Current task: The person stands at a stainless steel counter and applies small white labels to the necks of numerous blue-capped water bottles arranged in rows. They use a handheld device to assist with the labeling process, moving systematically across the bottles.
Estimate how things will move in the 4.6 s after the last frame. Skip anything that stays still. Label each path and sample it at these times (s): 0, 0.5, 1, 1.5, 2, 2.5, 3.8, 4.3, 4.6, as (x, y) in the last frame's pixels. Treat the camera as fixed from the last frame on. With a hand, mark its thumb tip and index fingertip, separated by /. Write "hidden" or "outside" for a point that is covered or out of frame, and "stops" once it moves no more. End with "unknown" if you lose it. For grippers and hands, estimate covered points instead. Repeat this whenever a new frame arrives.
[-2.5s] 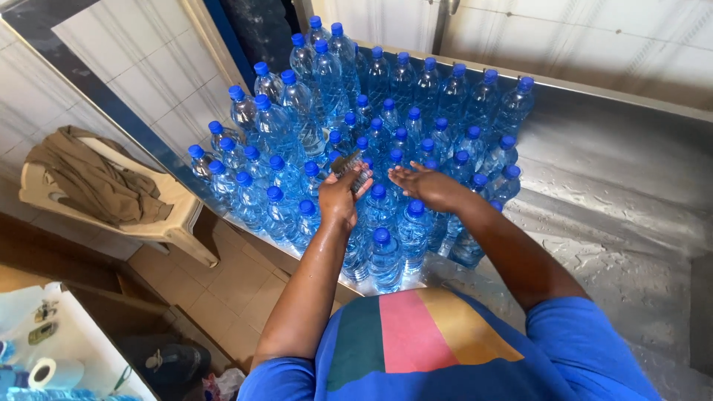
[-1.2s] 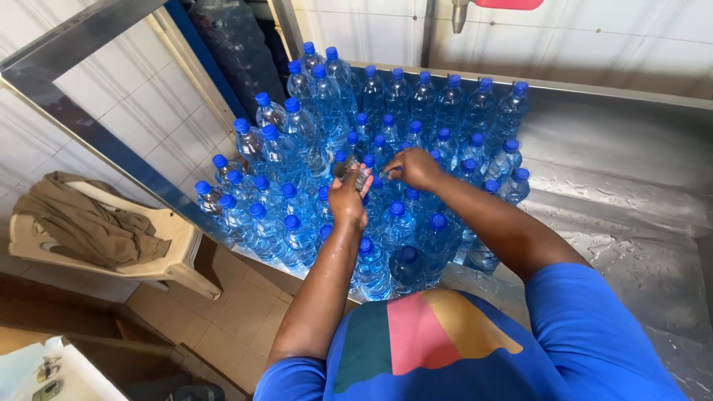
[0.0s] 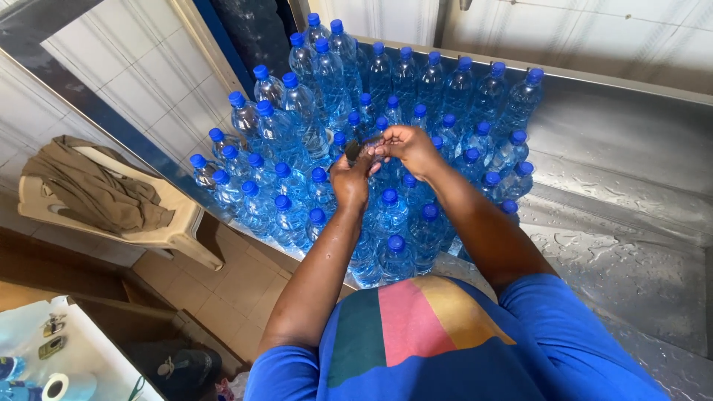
stack of clear plastic neck seals: (356, 151) (356, 153) (355, 150) (359, 152) (367, 154) (373, 157) (367, 156) stops
left hand: (372, 147)/(370, 143) (372, 154)/(371, 152) (371, 152)/(368, 149) (372, 152)/(370, 146) (384, 153)/(380, 148) (390, 159)/(388, 155) (379, 154)/(377, 148) (386, 157)/(384, 150) (383, 159)/(382, 155)
right hand: (374, 150)/(378, 143) (395, 148)/(386, 143) (405, 153)/(404, 152) (395, 166)/(400, 144) (390, 149)/(390, 146) (400, 161)/(393, 158) (414, 167)/(427, 134) (393, 151)/(390, 147) (394, 149)/(392, 148)

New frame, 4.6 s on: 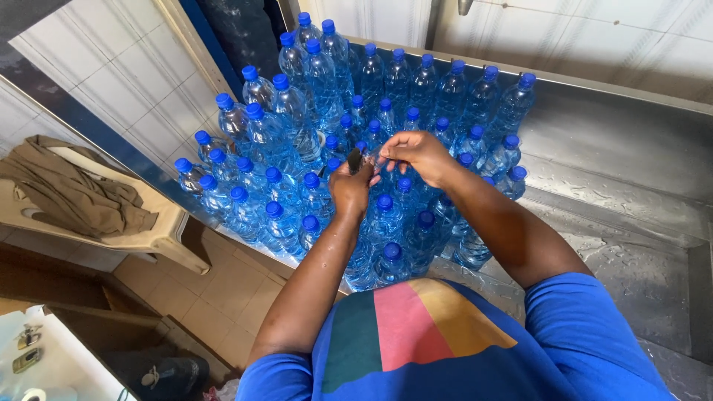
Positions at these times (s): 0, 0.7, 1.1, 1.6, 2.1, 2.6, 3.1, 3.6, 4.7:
stack of clear plastic neck seals: (356, 159) (353, 156) (354, 158) (350, 158) (349, 158) (354, 161) (351, 155) (349, 158) (338, 161)
left hand: (373, 162)/(372, 157) (366, 154)/(364, 150) (371, 154)/(365, 152) (370, 156)/(359, 151) (368, 158)/(363, 155) (374, 162)/(368, 157) (362, 157)/(362, 150) (362, 155)/(359, 148) (350, 157)/(348, 152)
right hand: (384, 151)/(382, 151) (400, 125)/(405, 123) (387, 146)/(393, 121) (373, 152)/(364, 134) (376, 141)/(378, 136) (447, 115)/(440, 117) (441, 114)/(446, 114) (378, 153)/(374, 142) (416, 110)/(412, 112)

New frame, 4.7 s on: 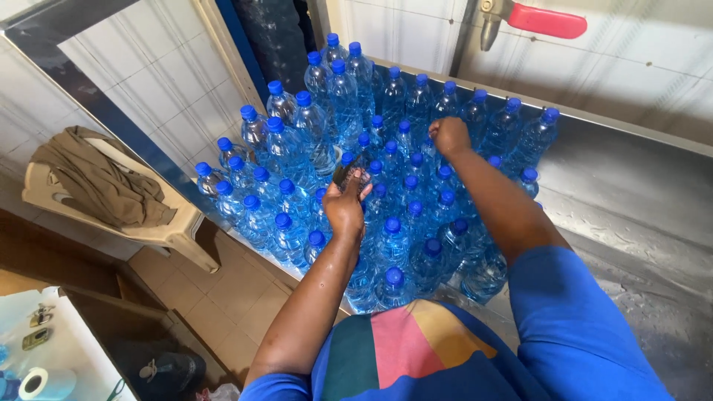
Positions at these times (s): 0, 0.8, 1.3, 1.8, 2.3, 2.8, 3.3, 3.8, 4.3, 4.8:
stack of clear plastic neck seals: (345, 176) (341, 174) (341, 177) (342, 178) (341, 181) (325, 184) (320, 185) (303, 184) (317, 187) (331, 187)
left hand: (358, 173)/(356, 168) (357, 170)/(351, 165) (357, 172)/(351, 167) (358, 173)/(352, 169) (360, 177)/(354, 172) (334, 177)/(330, 174) (325, 178)/(323, 175) (303, 176)/(303, 175) (333, 180)/(326, 178) (349, 184)/(341, 179)
right hand: (431, 131)/(427, 133) (373, 168)/(370, 151) (364, 161)/(358, 157) (367, 164)/(368, 157) (371, 176)/(363, 178) (356, 173)/(351, 171) (348, 184)/(337, 180) (349, 198)/(334, 182) (339, 191)/(335, 176) (352, 176)/(352, 167)

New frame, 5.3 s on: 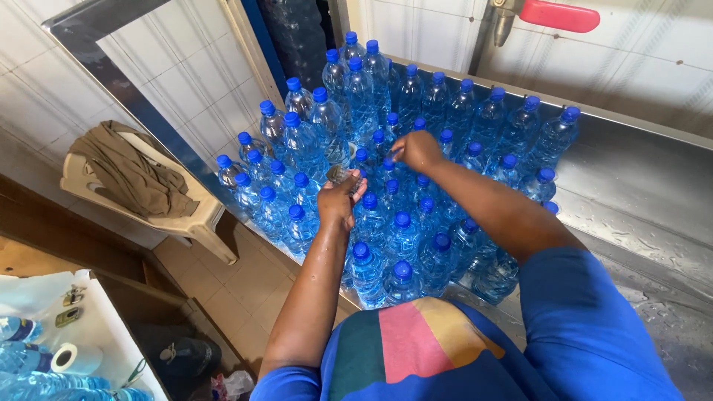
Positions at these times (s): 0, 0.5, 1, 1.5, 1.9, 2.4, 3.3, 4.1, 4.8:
clear plastic neck seal: hidden hidden hidden (368, 172) (373, 182) (358, 150) hidden hidden hidden
right hand: (393, 157)/(390, 153) (380, 167)/(378, 149) (372, 159)/(367, 155) (371, 169)/(371, 162) (382, 171)/(372, 174) (366, 153)/(362, 149) (352, 175)/(351, 167) (370, 180)/(363, 171) (374, 173)/(372, 168)

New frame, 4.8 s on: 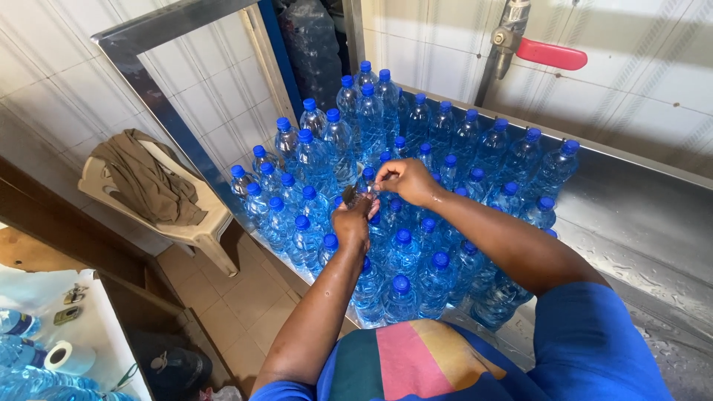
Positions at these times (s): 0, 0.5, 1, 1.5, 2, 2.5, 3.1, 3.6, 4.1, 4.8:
clear plastic neck seal: (371, 187) (397, 157) hidden hidden hidden hidden hidden hidden hidden hidden
clear plastic neck seal: hidden hidden hidden hidden (377, 192) (402, 151) hidden hidden hidden hidden
right hand: (377, 187)/(375, 182) (399, 154)/(394, 150) (404, 159)/(407, 155) (378, 168)/(371, 175) (381, 192)/(380, 184) (398, 151)/(393, 147) (385, 157)/(384, 155) (388, 155)/(386, 148) (376, 173)/(375, 156) (365, 194)/(365, 190)

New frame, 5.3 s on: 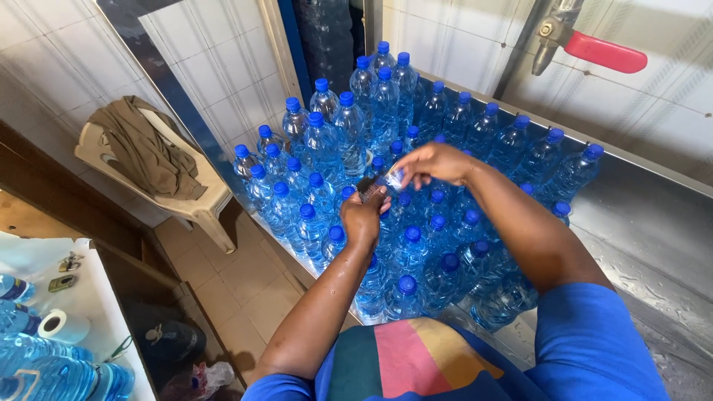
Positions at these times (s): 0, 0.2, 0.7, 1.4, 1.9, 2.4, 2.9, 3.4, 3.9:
stack of clear plastic neck seals: (368, 186) (366, 189) (366, 186) (367, 185) (365, 189) (365, 190) (366, 185) (361, 185) (422, 239)
clear plastic neck seal: hidden hidden hidden (381, 177) (384, 186) (423, 130) hidden hidden hidden
left hand: (383, 188)/(381, 186) (381, 189)/(378, 185) (373, 189)/(376, 184) (378, 185)/(380, 181) (380, 191)/(379, 188) (380, 188)/(380, 186) (381, 183)/(379, 179) (378, 184)/(377, 181) (436, 255)/(441, 244)
right hand: (406, 169)/(394, 167) (446, 137)/(444, 133) (433, 122)/(437, 126) (378, 183)/(378, 173) (391, 186)/(388, 179) (419, 128)/(418, 123) (407, 115)/(411, 110) (391, 134)/(405, 108) (443, 247)/(445, 235)

